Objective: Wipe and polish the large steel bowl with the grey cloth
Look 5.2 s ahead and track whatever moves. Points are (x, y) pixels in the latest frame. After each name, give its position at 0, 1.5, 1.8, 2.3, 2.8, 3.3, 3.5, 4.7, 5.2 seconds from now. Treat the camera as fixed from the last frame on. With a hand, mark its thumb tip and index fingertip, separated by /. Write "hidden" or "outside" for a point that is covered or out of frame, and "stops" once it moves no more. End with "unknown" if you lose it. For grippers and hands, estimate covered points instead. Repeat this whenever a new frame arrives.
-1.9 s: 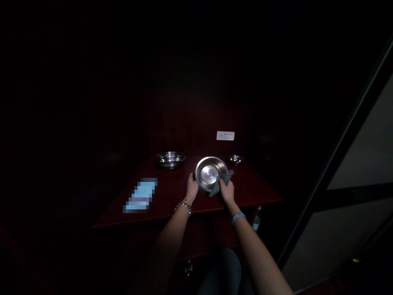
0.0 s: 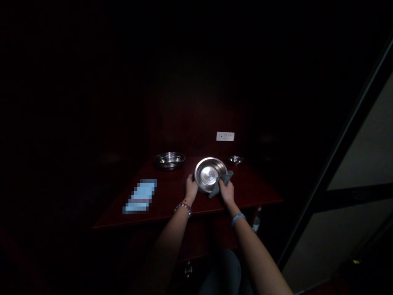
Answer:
left hand: (199, 178)/(199, 176) (198, 177)/(198, 177) (199, 178)/(198, 178) (196, 173)/(196, 178) (196, 170)/(198, 173) (198, 170)/(200, 176) (199, 170)/(201, 176) (201, 172)/(202, 177) unknown

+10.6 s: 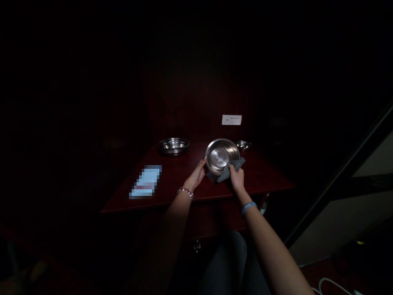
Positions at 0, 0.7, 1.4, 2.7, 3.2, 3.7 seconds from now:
left hand: (207, 156)/(211, 155) (193, 153)/(215, 154) (200, 155)/(215, 156) (209, 163)/(202, 157) (213, 166)/(213, 156) (214, 167)/(210, 155)

